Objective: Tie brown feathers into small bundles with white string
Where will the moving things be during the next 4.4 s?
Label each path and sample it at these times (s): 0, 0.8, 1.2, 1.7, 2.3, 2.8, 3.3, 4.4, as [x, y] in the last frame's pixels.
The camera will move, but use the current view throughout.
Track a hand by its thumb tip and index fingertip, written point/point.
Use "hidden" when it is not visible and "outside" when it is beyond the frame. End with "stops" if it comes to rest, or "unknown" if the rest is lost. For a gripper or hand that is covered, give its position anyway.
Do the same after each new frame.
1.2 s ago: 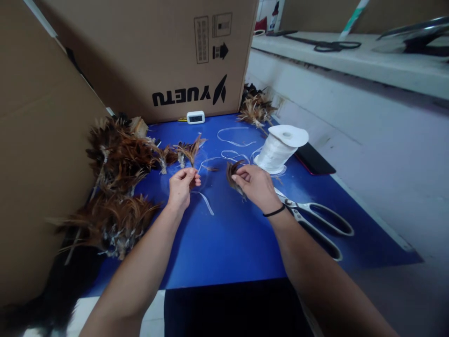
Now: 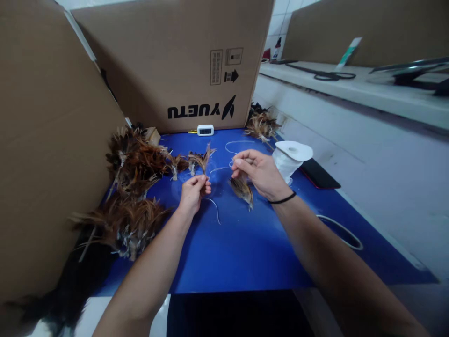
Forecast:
small reddish-brown feather bundle: [203, 162] [229, 175] [231, 176] [233, 177] [234, 177] [228, 176] [226, 173] [217, 165]
white string: [221, 168] [219, 173] [218, 174] [218, 174] [218, 175] [217, 173] [245, 169] [231, 167]
left hand: [208, 176]/[207, 179] [228, 190]/[225, 195] [229, 192]/[227, 196] [230, 194]/[228, 198] [231, 194]/[229, 199] [228, 191]/[225, 195] [225, 186]/[222, 188] [218, 180]/[214, 180]
right hand: [235, 160]/[235, 160] [238, 186]/[229, 182] [240, 188]/[228, 185] [240, 188]/[229, 187] [238, 190]/[230, 193] [241, 186]/[235, 178] [232, 188]/[229, 182] [251, 189]/[254, 193]

